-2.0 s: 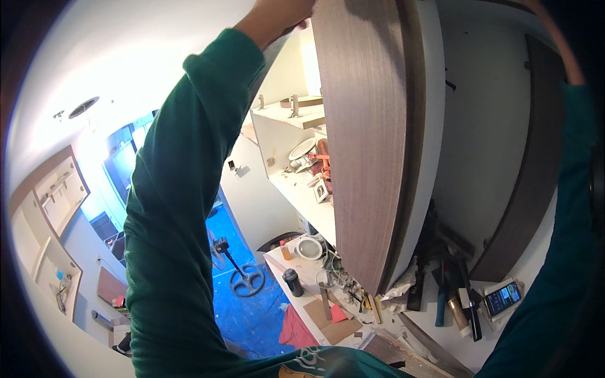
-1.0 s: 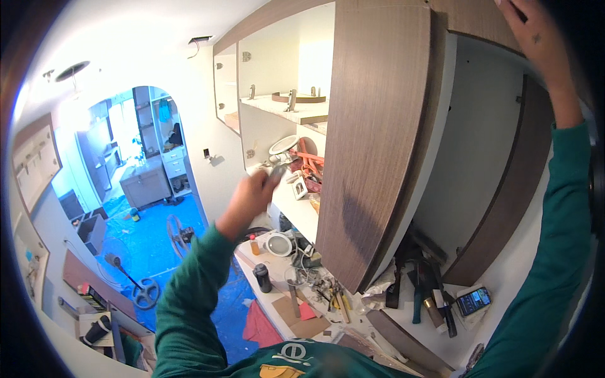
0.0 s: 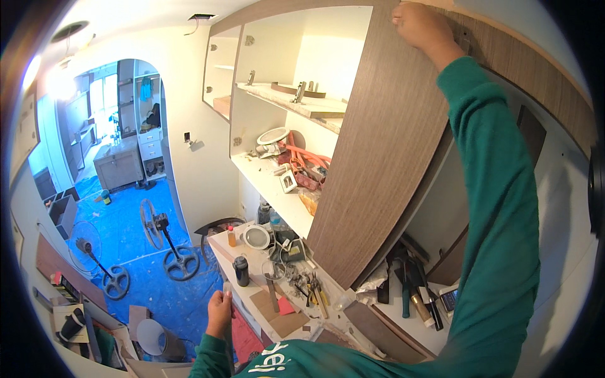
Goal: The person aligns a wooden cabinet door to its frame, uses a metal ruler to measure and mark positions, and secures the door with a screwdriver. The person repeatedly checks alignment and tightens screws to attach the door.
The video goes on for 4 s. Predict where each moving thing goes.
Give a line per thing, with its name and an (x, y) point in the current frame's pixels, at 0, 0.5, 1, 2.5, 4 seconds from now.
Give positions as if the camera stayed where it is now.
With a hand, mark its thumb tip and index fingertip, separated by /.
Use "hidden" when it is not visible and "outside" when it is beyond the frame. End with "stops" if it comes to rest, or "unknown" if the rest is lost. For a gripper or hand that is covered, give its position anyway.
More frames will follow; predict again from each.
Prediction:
long flat metal file (ruler-like bar): (227, 295) (223, 301) (230, 299) (234, 304) (238, 304)
left hand: (229, 292)/(228, 300) (226, 298)/(228, 304) (233, 298)/(235, 303) (236, 300)/(236, 307) (243, 301)/(241, 308)
right hand: (401, 22)/(407, 24) (338, 54)/(330, 47) (401, 38)/(382, 16) (373, 67)/(372, 62) (419, 19)/(421, 20)

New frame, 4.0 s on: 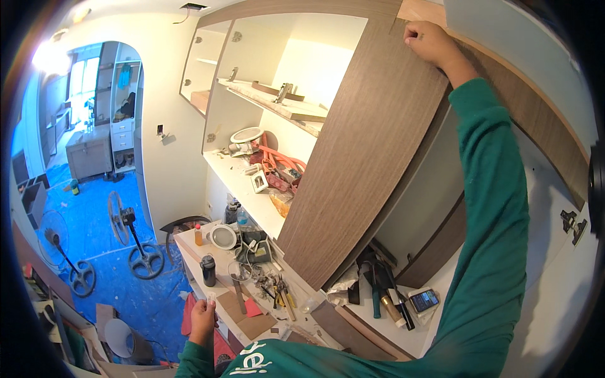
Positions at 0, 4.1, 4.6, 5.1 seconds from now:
long flat metal file (ruler-like bar): (209, 304) (318, 67) (330, 68) (322, 60)
left hand: (213, 301)/(212, 308) (404, 34)/(398, 33) (406, 36)/(395, 32) (397, 27)/(387, 24)

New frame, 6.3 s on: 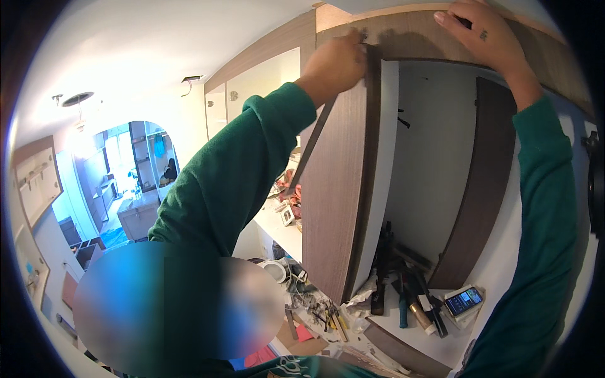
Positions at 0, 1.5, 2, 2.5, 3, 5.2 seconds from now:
long flat metal file (ruler-like bar): (320, 121) (266, 85) (259, 102) (293, 104) (296, 112) (228, 351)
left hand: (358, 50)/(353, 45) (327, 42)/(321, 42) (315, 47)/(307, 49) (352, 41)/(345, 40) (359, 50)/(354, 44) (224, 316)/(219, 314)

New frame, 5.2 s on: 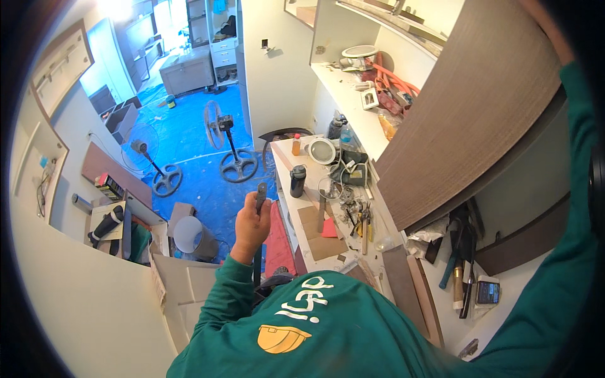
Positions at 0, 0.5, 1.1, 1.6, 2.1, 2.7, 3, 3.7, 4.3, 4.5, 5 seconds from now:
long flat metal file (ruler-like bar): (258, 248) (259, 245) (258, 245) (270, 236) hidden hidden hidden hidden hidden hidden hidden
left hand: (267, 202)/(261, 197) (274, 199)/(266, 192) (270, 203)/(265, 195) (290, 188)/(288, 189) unknown

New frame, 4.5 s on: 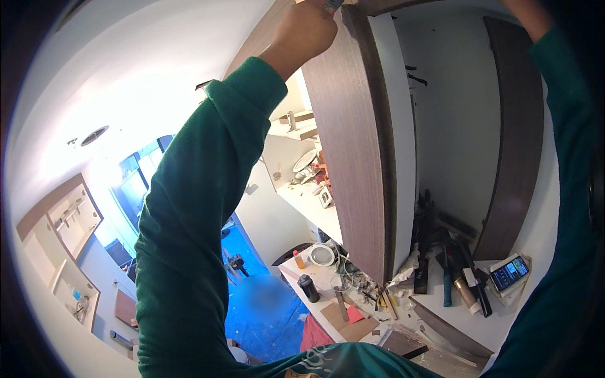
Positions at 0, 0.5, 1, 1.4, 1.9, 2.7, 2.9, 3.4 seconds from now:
long flat metal file (ruler-like bar): (333, 5) (352, 3) (300, 18) (287, 95) (315, 97) (315, 92) (293, 97) (307, 96)
left hand: (324, 8)/(319, 12) (346, 7)/(337, 8) (301, 25)/(298, 29) (301, 30)/(296, 35) (337, 11)/(327, 13) (340, 12)/(332, 15) (310, 18)/(303, 21) (304, 38)/(299, 41)

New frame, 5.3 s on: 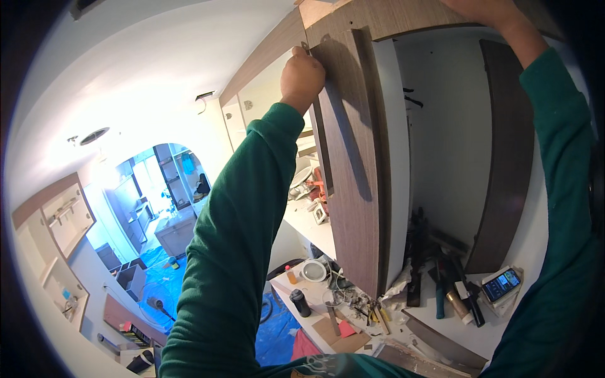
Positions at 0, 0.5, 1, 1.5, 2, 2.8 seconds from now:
long flat metal file (ruler-like bar): (318, 123) (337, 118) (341, 110) (328, 109) (334, 203) (259, 334)
left hand: (312, 58)/(302, 56) (346, 50)/(335, 45) (347, 43)/(335, 39) (330, 43)/(319, 40) (362, 139)/(356, 132) (259, 303)/(258, 303)
right hand: outside outside outside outside outside (360, 27)/(364, 26)

